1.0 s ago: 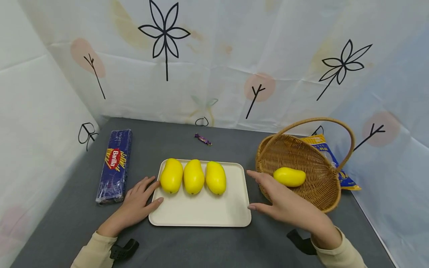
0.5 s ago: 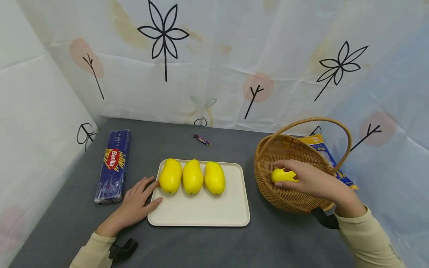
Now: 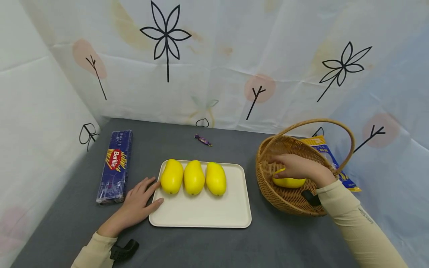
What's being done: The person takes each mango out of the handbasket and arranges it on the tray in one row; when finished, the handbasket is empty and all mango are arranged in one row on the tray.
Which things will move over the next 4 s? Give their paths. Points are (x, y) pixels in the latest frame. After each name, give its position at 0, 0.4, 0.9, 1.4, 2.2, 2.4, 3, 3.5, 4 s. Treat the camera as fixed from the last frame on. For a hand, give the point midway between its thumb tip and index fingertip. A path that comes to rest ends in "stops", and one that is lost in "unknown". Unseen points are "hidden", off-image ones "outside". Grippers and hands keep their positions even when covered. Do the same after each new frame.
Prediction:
yellow mango: (290, 179) (288, 179) (288, 179) (288, 180) (288, 175) (288, 172) (285, 167) (257, 171) (236, 177)
right hand: (271, 171) (272, 179) (274, 179) (278, 180) (277, 167) (278, 164) (282, 160) (260, 169) (239, 180)

